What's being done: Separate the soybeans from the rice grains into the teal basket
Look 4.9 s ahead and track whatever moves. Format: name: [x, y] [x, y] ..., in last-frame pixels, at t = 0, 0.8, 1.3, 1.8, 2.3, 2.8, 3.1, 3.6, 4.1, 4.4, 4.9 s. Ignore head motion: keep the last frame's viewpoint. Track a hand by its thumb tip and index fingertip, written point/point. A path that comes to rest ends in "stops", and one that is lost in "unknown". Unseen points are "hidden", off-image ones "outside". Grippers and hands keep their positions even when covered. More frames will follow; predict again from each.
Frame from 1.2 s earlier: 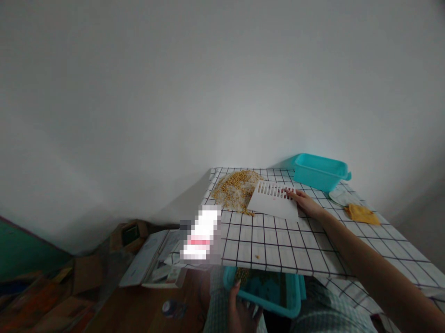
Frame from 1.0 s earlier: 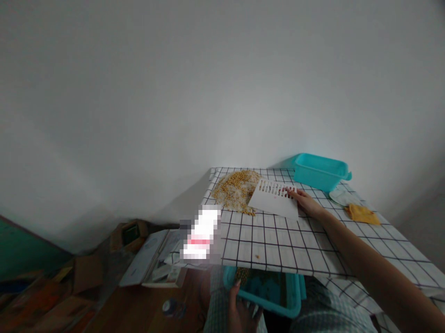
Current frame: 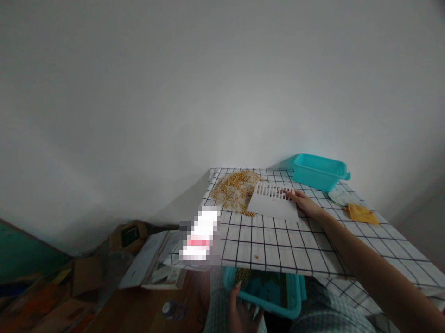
white slotted plastic scraper: [273, 201] [272, 200] [272, 204] [268, 204] [268, 206] [269, 208] [269, 209] [268, 209] [267, 215] [266, 224] [270, 244]
right hand: [285, 192]/[281, 196] [285, 192]/[281, 197] [284, 193]/[280, 198] [281, 194]/[277, 198] [280, 195]/[279, 202] [280, 197]/[278, 203] [280, 197]/[279, 204] [278, 198]/[276, 203] [277, 203]/[278, 211] [277, 209]/[274, 216] [276, 222]/[270, 229]

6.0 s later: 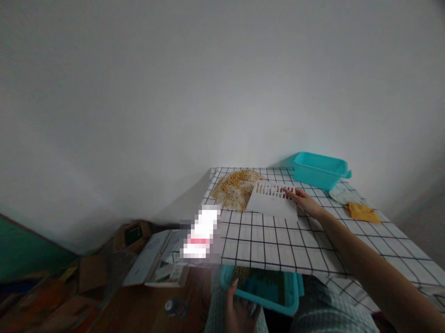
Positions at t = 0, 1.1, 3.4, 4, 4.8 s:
white slotted plastic scraper: [273, 200] [288, 191] [270, 199] [268, 200] [266, 201]
right hand: [286, 191]/[284, 197] [298, 186]/[296, 181] [287, 190]/[284, 199] [284, 191]/[283, 200] [283, 190]/[277, 197]

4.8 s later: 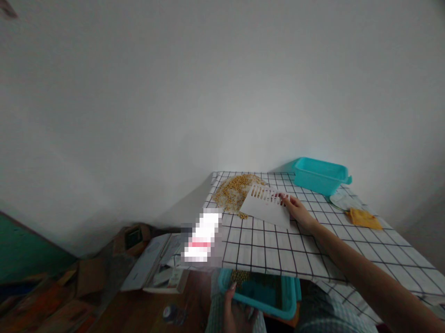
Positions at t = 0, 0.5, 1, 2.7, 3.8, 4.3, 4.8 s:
white slotted plastic scraper: [266, 205] [266, 205] [266, 205] [265, 206] [260, 221] [257, 233] [258, 240]
teal plastic basket: [259, 290] [259, 290] [260, 291] [252, 287] [249, 287] hidden hidden
left hand: [234, 284]/[238, 282] [235, 284]/[239, 282] [235, 284]/[241, 285] [229, 283]/[230, 279] [225, 283]/[229, 279] unknown
right hand: [283, 195]/[277, 201] [282, 195]/[277, 202] [282, 195]/[276, 201] [282, 197]/[278, 204] [275, 207]/[276, 217] [271, 215]/[272, 227] [271, 219]/[269, 231]

